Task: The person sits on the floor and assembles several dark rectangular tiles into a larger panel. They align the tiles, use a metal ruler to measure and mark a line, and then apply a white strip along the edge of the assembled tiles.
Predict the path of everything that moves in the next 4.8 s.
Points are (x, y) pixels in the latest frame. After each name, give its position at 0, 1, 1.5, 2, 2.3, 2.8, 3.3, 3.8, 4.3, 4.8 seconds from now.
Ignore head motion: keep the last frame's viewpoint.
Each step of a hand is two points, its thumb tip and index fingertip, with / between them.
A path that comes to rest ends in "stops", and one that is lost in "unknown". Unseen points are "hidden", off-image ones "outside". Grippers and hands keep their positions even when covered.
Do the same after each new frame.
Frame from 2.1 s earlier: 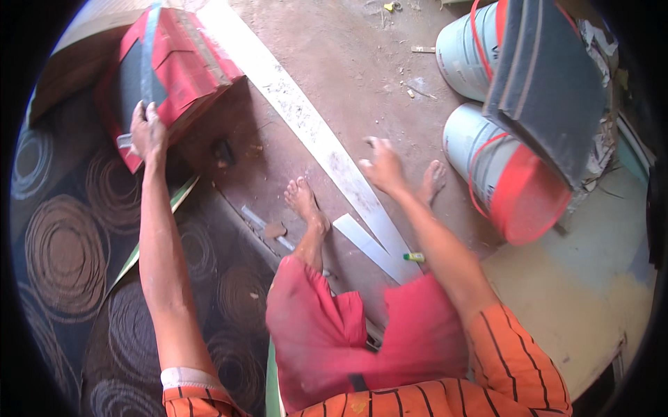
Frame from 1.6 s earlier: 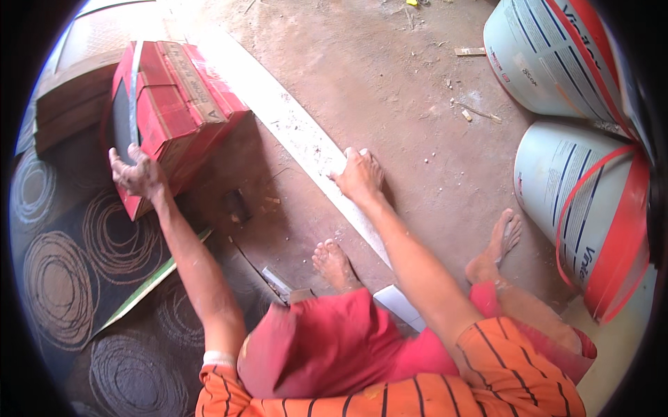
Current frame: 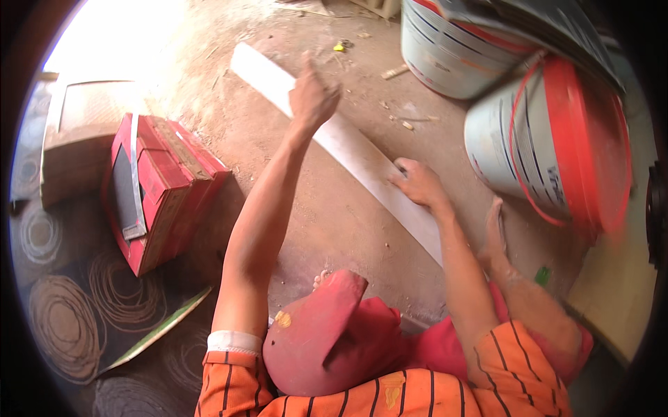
long wide white strip: (365, 167) (474, 293) (477, 304) (488, 321) (497, 337) (521, 358) stops
narrow white strip: (425, 330) (425, 330) (425, 330) (494, 352) (497, 353) (507, 353) (507, 353) hidden hidden hidden
green plastic bottle: (543, 276) (534, 291) stops
dark square tile: (574, 47) (574, 47) (574, 47) (574, 47) (574, 47) (574, 47) (574, 47) outside outside (455, 46)
left hand: (334, 78)/(301, 54) (375, 171)/(348, 131) (358, 189)/(340, 154) (349, 197)/(339, 165) (347, 209)/(342, 179) (370, 247)/(376, 224) (418, 258)/(431, 245) outside outside (209, 59)/(194, 11)
right hand: (389, 177)/(397, 172) (499, 249)/(501, 247) (466, 278)/(468, 283) (473, 346)/(482, 352) (448, 332)/(463, 329) (468, 298)/(481, 294) (629, 183)/(621, 184) unknown

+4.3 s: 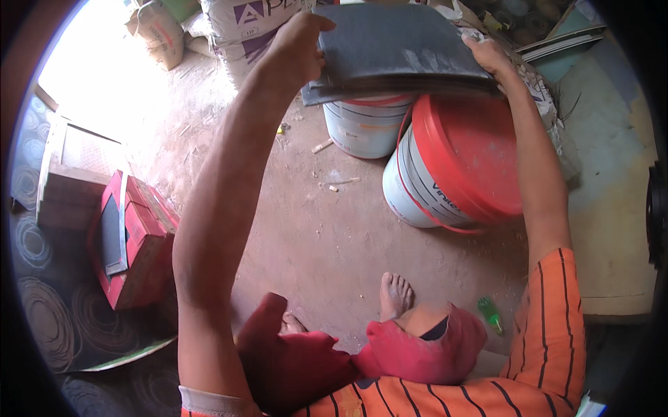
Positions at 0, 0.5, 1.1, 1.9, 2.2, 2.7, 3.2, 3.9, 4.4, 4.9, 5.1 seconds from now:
dark square tile: (402, 42) (319, 114) (277, 269) (311, 243) (318, 236) stops
dark square tile: hidden hidden hidden hidden (380, 52) (380, 52) (377, 42) (322, 54) (209, 177) (250, 178) (249, 178)
left hand: (335, 28)/(319, 27) (184, 144)/(176, 111) (263, 322)/(252, 319) (282, 282)/(280, 291) (290, 276)/(284, 283) (264, 135)/(264, 141) (302, 50)/(304, 51) (206, 89)/(222, 62) (195, 243)/(186, 218) (242, 224)/(238, 223) (243, 221)/(237, 222)

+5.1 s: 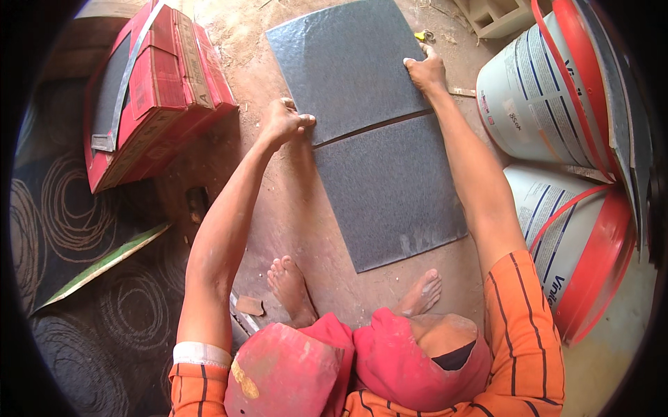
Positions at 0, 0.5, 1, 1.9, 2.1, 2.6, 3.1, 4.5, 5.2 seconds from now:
dark square tile: (389, 193) (389, 193) (389, 193) (363, 202) (351, 204) (357, 203) (355, 202) (356, 201) (358, 194)
dark square tile: (350, 69) (346, 75) (354, 76) (328, 84) (320, 84) (326, 80) (325, 82) (323, 96) (327, 83)
left hand: (313, 119)/(302, 114) (307, 122)/(289, 112) (305, 134)/(293, 124) (285, 151)/(281, 147) (273, 156)/(270, 149) (283, 165)/(277, 154) (278, 164)/(278, 154) (274, 166)/(272, 156) (272, 163)/(271, 152)
right hand: (408, 61)/(422, 47) (405, 67)/(421, 51) (435, 83)/(436, 78) (408, 103)/(415, 94) (397, 105)/(405, 94) (410, 127)/(416, 118) (404, 128)/(412, 119) (437, 234)/(437, 230) (437, 238)/(442, 223)

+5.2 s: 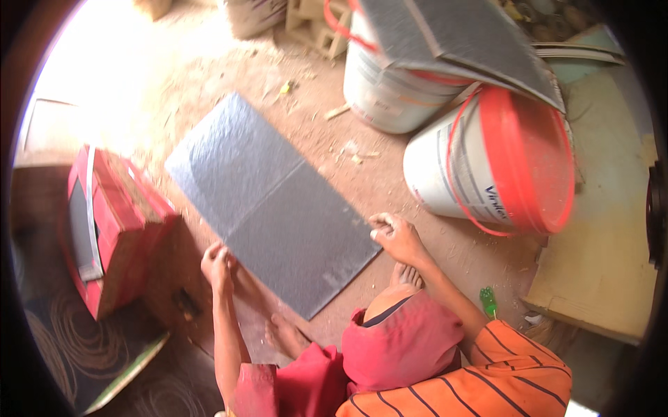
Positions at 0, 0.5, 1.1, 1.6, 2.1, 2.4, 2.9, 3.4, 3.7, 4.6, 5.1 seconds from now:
dark square tile: (485, 40) (463, 34) (441, 30) (449, 14) (180, 46) (204, 42) (193, 100) (194, 114) (191, 116) (195, 121) (198, 121)
left hand: (225, 249)/(221, 242) (334, 37)/(328, 38) outside outside (126, 47)/(132, 34) (126, 98)/(127, 94) (149, 135)/(145, 125) (154, 147)/(152, 140) stops
right hand: (376, 234)/(375, 220) (548, 63)/(548, 62) (516, 40)/(515, 55) (539, 19)/(526, 23) unknown

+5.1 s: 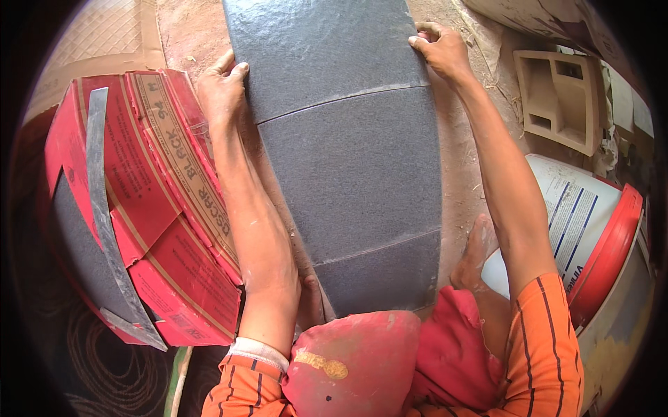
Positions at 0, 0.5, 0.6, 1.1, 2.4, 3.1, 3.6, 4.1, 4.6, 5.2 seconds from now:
dark square tile: (326, 47) (328, 45) (324, 46) (322, 47) (332, 41) (331, 43) (339, 28) (330, 31) stops
left hand: (245, 62)/(239, 46) (250, 62)/(241, 47) (248, 62)/(238, 48) (248, 64)/(238, 48) (254, 63)/(245, 47) (249, 62)/(240, 48) (255, 53)/(238, 45) (589, 262)/(580, 243) (567, 343)/(585, 311) unknown
right hand: (412, 39)/(418, 25) (413, 41)/(420, 27) (412, 42)/(419, 27) (413, 42)/(418, 27) (422, 43)/(424, 30) (424, 41)/(426, 31) (464, 19)/(457, 13) (643, 282)/(646, 265) (601, 296)/(596, 295) unknown

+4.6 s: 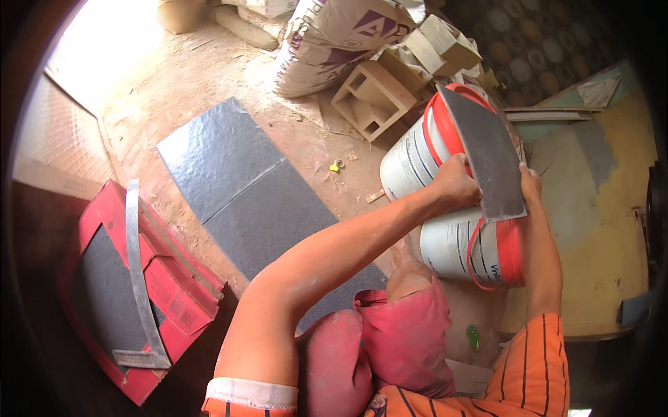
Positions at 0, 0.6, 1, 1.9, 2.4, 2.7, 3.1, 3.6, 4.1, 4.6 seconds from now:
dark square tile: (488, 151) (487, 30) (234, 54) (180, 96) (185, 102) stops
left hand: (481, 194)/(474, 169) outside (150, 68)/(150, 69) (146, 139)/(146, 137) (152, 143)/(150, 142) (151, 147)/(152, 148) (151, 144)/(150, 147) (155, 141)/(153, 144) (160, 147)/(147, 140) (158, 151)/(146, 141)
right hand: (522, 163)/(523, 170) (562, 13)/(555, 2) outside (220, 78)/(223, 74) (220, 87)/(224, 83) stops

